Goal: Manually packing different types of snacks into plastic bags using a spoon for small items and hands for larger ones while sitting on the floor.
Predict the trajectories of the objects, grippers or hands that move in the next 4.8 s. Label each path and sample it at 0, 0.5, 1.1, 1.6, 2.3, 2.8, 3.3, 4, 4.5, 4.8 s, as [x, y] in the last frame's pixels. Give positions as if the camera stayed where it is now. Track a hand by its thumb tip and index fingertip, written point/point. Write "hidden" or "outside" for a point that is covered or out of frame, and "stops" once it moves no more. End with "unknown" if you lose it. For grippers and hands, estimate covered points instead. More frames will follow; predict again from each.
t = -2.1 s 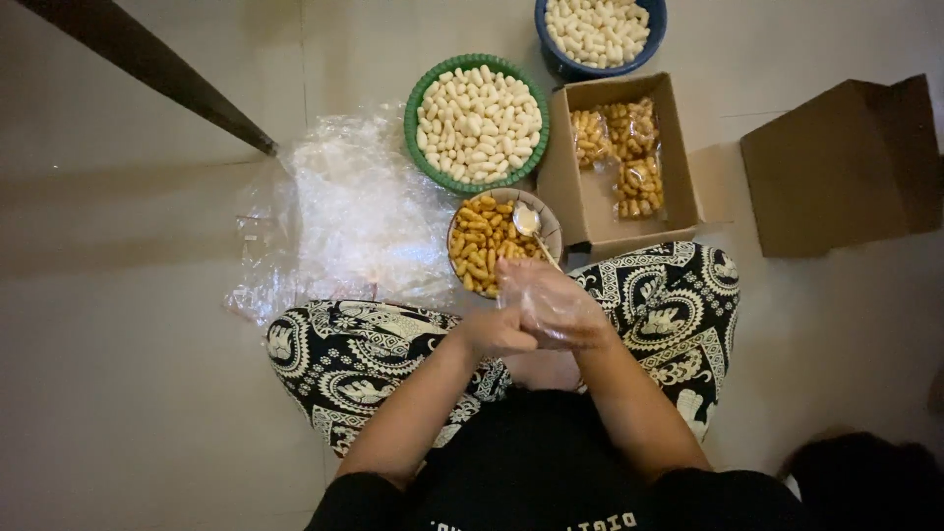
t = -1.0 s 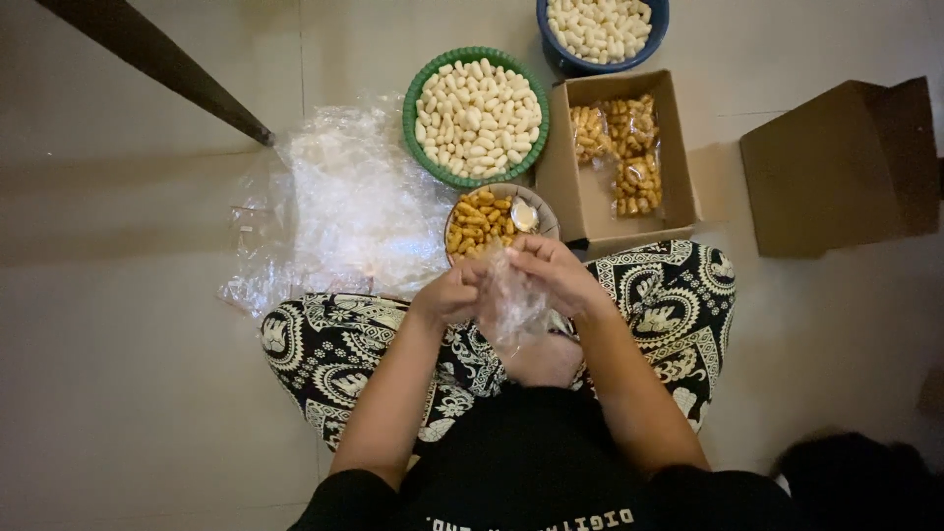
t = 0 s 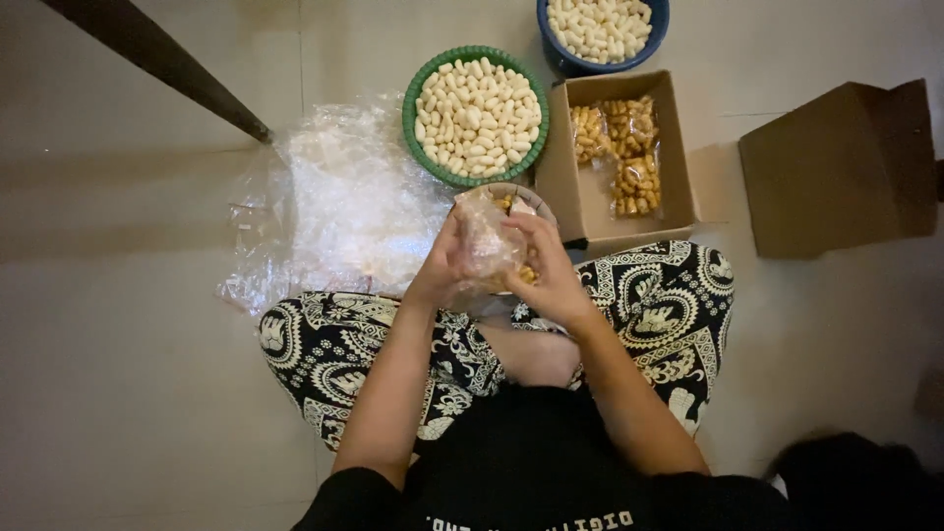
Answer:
small clear plastic bag: [487, 245] [508, 213] [496, 222] [504, 275] [545, 219] [514, 223] [517, 220] [509, 221] [501, 223] [515, 234]
left hand: [486, 280]/[478, 196] [476, 240]/[462, 233] [457, 233]/[454, 232] [501, 253]/[513, 251] [490, 252]/[490, 241] [510, 275]/[496, 250] [502, 260]/[496, 258] [510, 269]/[494, 253] [513, 265]/[501, 253] [510, 260]/[512, 248]
right hand: [495, 272]/[499, 221] [549, 241]/[536, 221] [520, 266]/[524, 215] [524, 240]/[530, 231] [558, 232]/[545, 220] [549, 245]/[564, 227] [581, 225]/[589, 207] [534, 243]/[551, 237] [542, 248]/[563, 206] [529, 263]/[554, 207]

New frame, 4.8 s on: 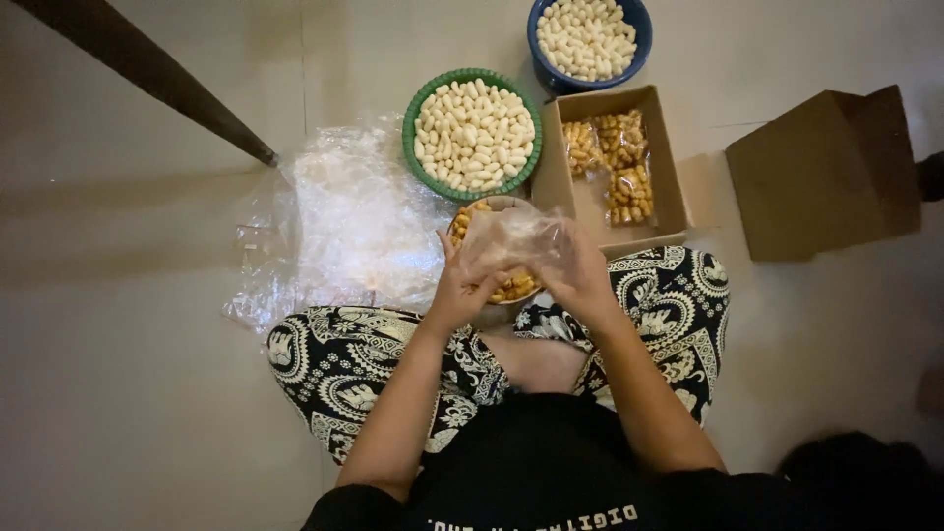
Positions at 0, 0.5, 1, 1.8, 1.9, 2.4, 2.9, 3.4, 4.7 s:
small clear plastic bag: [512, 245] [512, 238] [503, 255] [513, 275] [518, 268] [515, 243] [523, 237] [507, 254] [516, 236]
left hand: [508, 271]/[510, 259] [504, 269]/[506, 258] [479, 251]/[482, 232] [467, 251]/[484, 240] [477, 265]/[483, 228] [481, 259]/[461, 209] [460, 240]/[442, 198] [471, 263]/[472, 242] [486, 263]/[484, 250]
right hand: [527, 272]/[549, 218] [562, 239]/[557, 220] [545, 252]/[540, 252] [557, 246]/[545, 245] [564, 235]/[547, 236] [558, 244]/[553, 245] [575, 231]/[559, 236] [554, 235]/[546, 234] [532, 261]/[537, 220]

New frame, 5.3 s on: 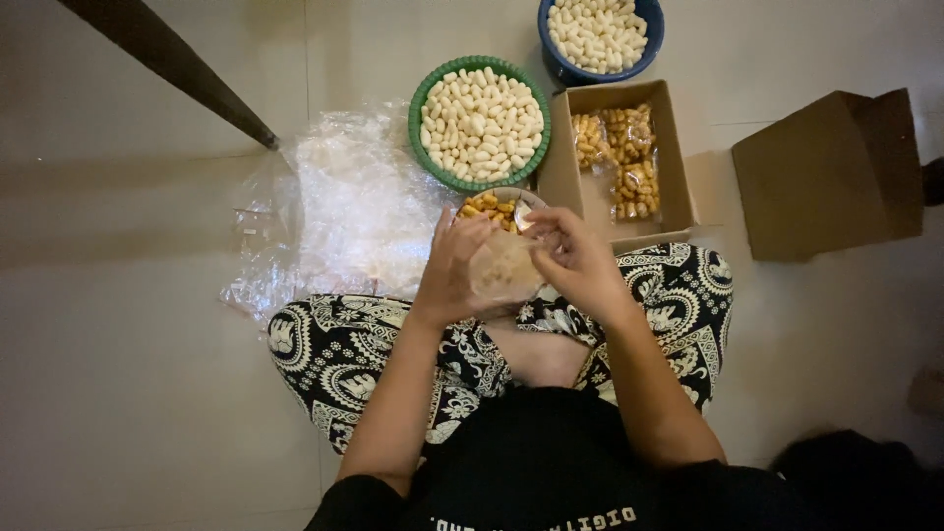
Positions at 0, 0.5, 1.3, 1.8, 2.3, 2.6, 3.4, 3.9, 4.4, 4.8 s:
small clear plastic bag: [501, 265] [440, 236] [455, 231] [461, 233] [467, 236] [468, 236] [471, 238] [464, 228] stops
metal spoon: [531, 227] [536, 240] [549, 221] [553, 230] [557, 234] [556, 230] [525, 233] [568, 212] [553, 226] [555, 227]
left hand: [521, 285]/[493, 227] [459, 263]/[414, 209] [466, 262]/[430, 200] [471, 263]/[440, 202] [475, 264]/[449, 204] [476, 264]/[453, 204] [481, 262]/[455, 204] [474, 256]/[438, 195] [473, 257]/[439, 195] [475, 261]/[445, 198]
right hand: [535, 255]/[530, 217] [548, 269]/[568, 260] [568, 223]/[563, 219] [565, 234]/[561, 235] [601, 226]/[580, 229] [611, 223]/[584, 230] [563, 233]/[545, 234] [599, 217]/[582, 223] [582, 221]/[564, 234] [591, 223]/[571, 229]

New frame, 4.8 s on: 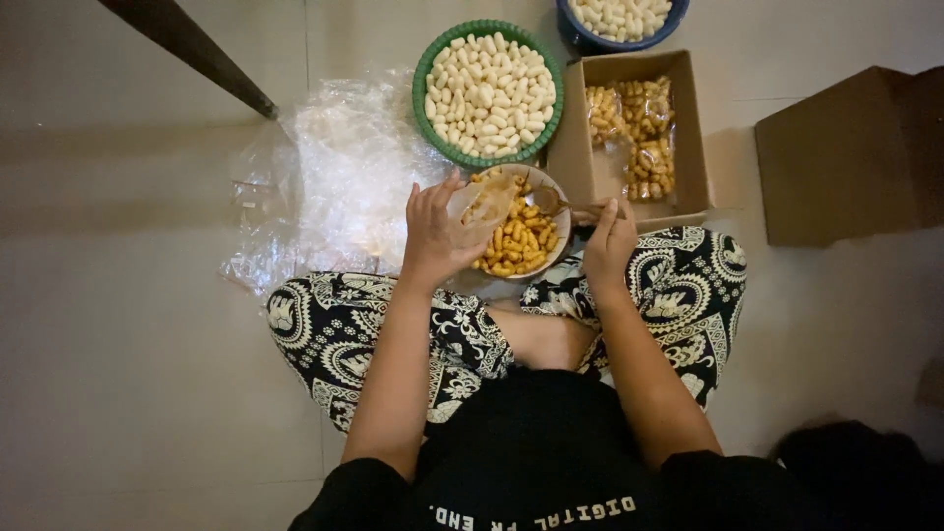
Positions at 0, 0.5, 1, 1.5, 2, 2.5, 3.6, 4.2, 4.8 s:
metal spoon: [571, 207] [571, 214] [577, 206] [595, 196] [545, 207] [568, 210] [609, 198] [529, 215] [595, 189]
left hand: [485, 239]/[456, 173] [487, 240]/[459, 172] [489, 241]/[462, 171] [486, 239]/[467, 172] [492, 241]/[465, 170] [493, 237]/[461, 169] [495, 241]/[469, 172] [499, 235]/[468, 178] [492, 229]/[422, 157]
right hand: [609, 203]/[587, 208] [610, 201]/[594, 203] [639, 202]/[613, 206] [683, 190]/[648, 192] [606, 221]/[575, 213] [585, 209]/[578, 218] [685, 194]/[657, 197] [572, 234]/[551, 225] [677, 216]/[646, 204]

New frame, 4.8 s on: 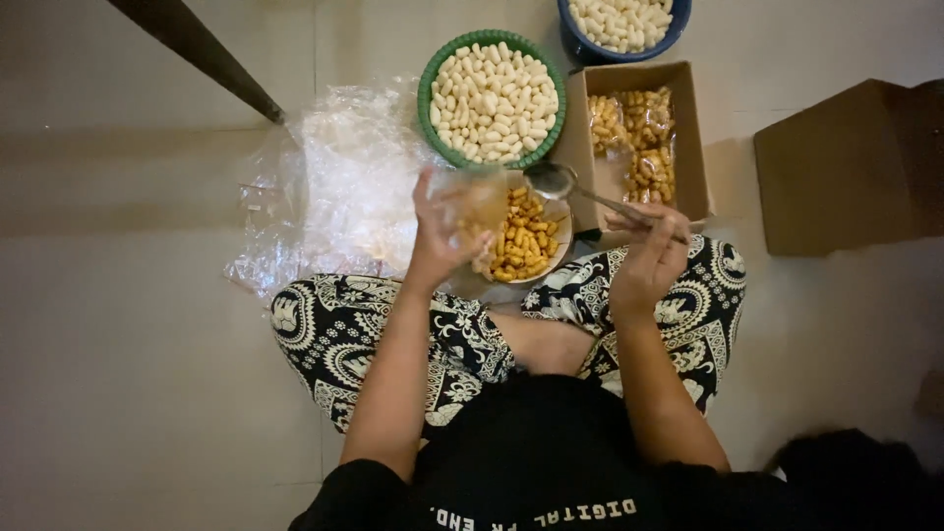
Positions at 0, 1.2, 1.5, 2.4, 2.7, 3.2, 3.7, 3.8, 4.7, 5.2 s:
small clear plastic bag: [475, 211] [515, 227] [513, 222] [512, 237] [511, 234] [514, 222] [510, 222] [497, 219] [475, 205] [478, 205]
metal spoon: [593, 196] [543, 217] [539, 210] [533, 233] [527, 228] [548, 232] [544, 233] [572, 213] stops
left hand: [492, 236]/[424, 164] [461, 232]/[453, 175] [466, 206]/[478, 207] [474, 206]/[486, 194] [480, 213]/[484, 197] [472, 203]/[466, 190] [459, 200]/[462, 189] [451, 194]/[444, 179] [433, 185]/[414, 171] [437, 186]/[419, 172]
right hand: [673, 223]/[643, 212] [616, 219]/[588, 217] [611, 210]/[579, 205] [553, 245]/[541, 233] [554, 236]/[540, 233] [598, 211]/[571, 227] [590, 230]/[567, 230] [643, 215]/[615, 210] [593, 209]/[579, 213] [601, 206]/[576, 210]

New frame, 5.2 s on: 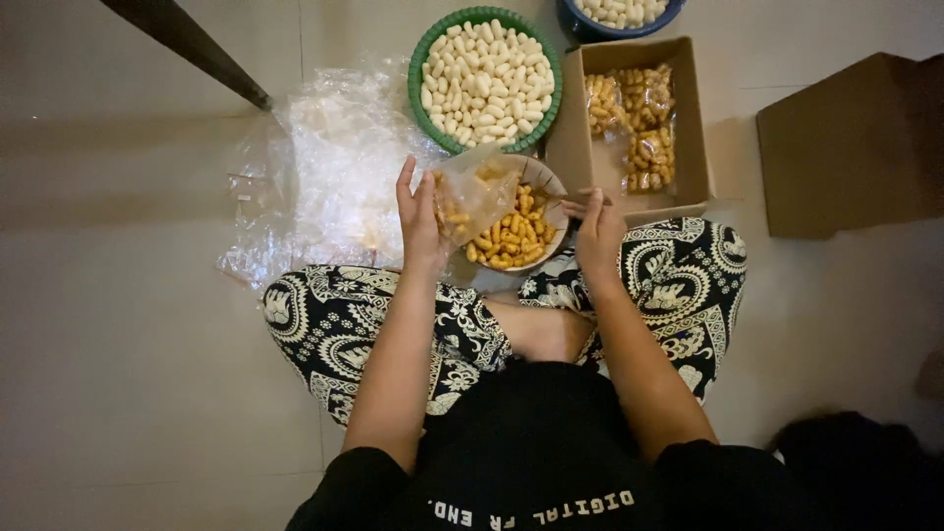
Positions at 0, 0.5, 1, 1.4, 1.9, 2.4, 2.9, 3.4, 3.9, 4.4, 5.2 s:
small clear plastic bag: [474, 192] [478, 197] [495, 204] [496, 195] [506, 205] [513, 211] [515, 214] [504, 209] [457, 177] [456, 177] [473, 181]
metal spoon: [566, 196] [579, 197] [592, 193] [525, 196] [538, 221] [559, 203] [549, 206] [559, 199] [541, 230] [525, 275] [536, 249]
left hand: [430, 172]/[412, 157] [435, 175]/[413, 161] [452, 175]/[430, 159] [448, 179]/[456, 163] [469, 183]/[458, 157] [478, 188]/[477, 164] [479, 189]/[479, 168] [466, 182]/[466, 158] [416, 176]/[416, 159] [414, 176]/[414, 160] [434, 176]/[418, 156]
right hand: [600, 191]/[575, 196] [644, 191]/[619, 195] [670, 183]/[632, 191] [567, 212]/[547, 208] [589, 208]/[564, 222] [628, 176]/[607, 182] [620, 176]/[597, 185] [660, 188]/[632, 194] [576, 260]/[568, 269] [538, 300]/[536, 297] [557, 262]/[549, 263]

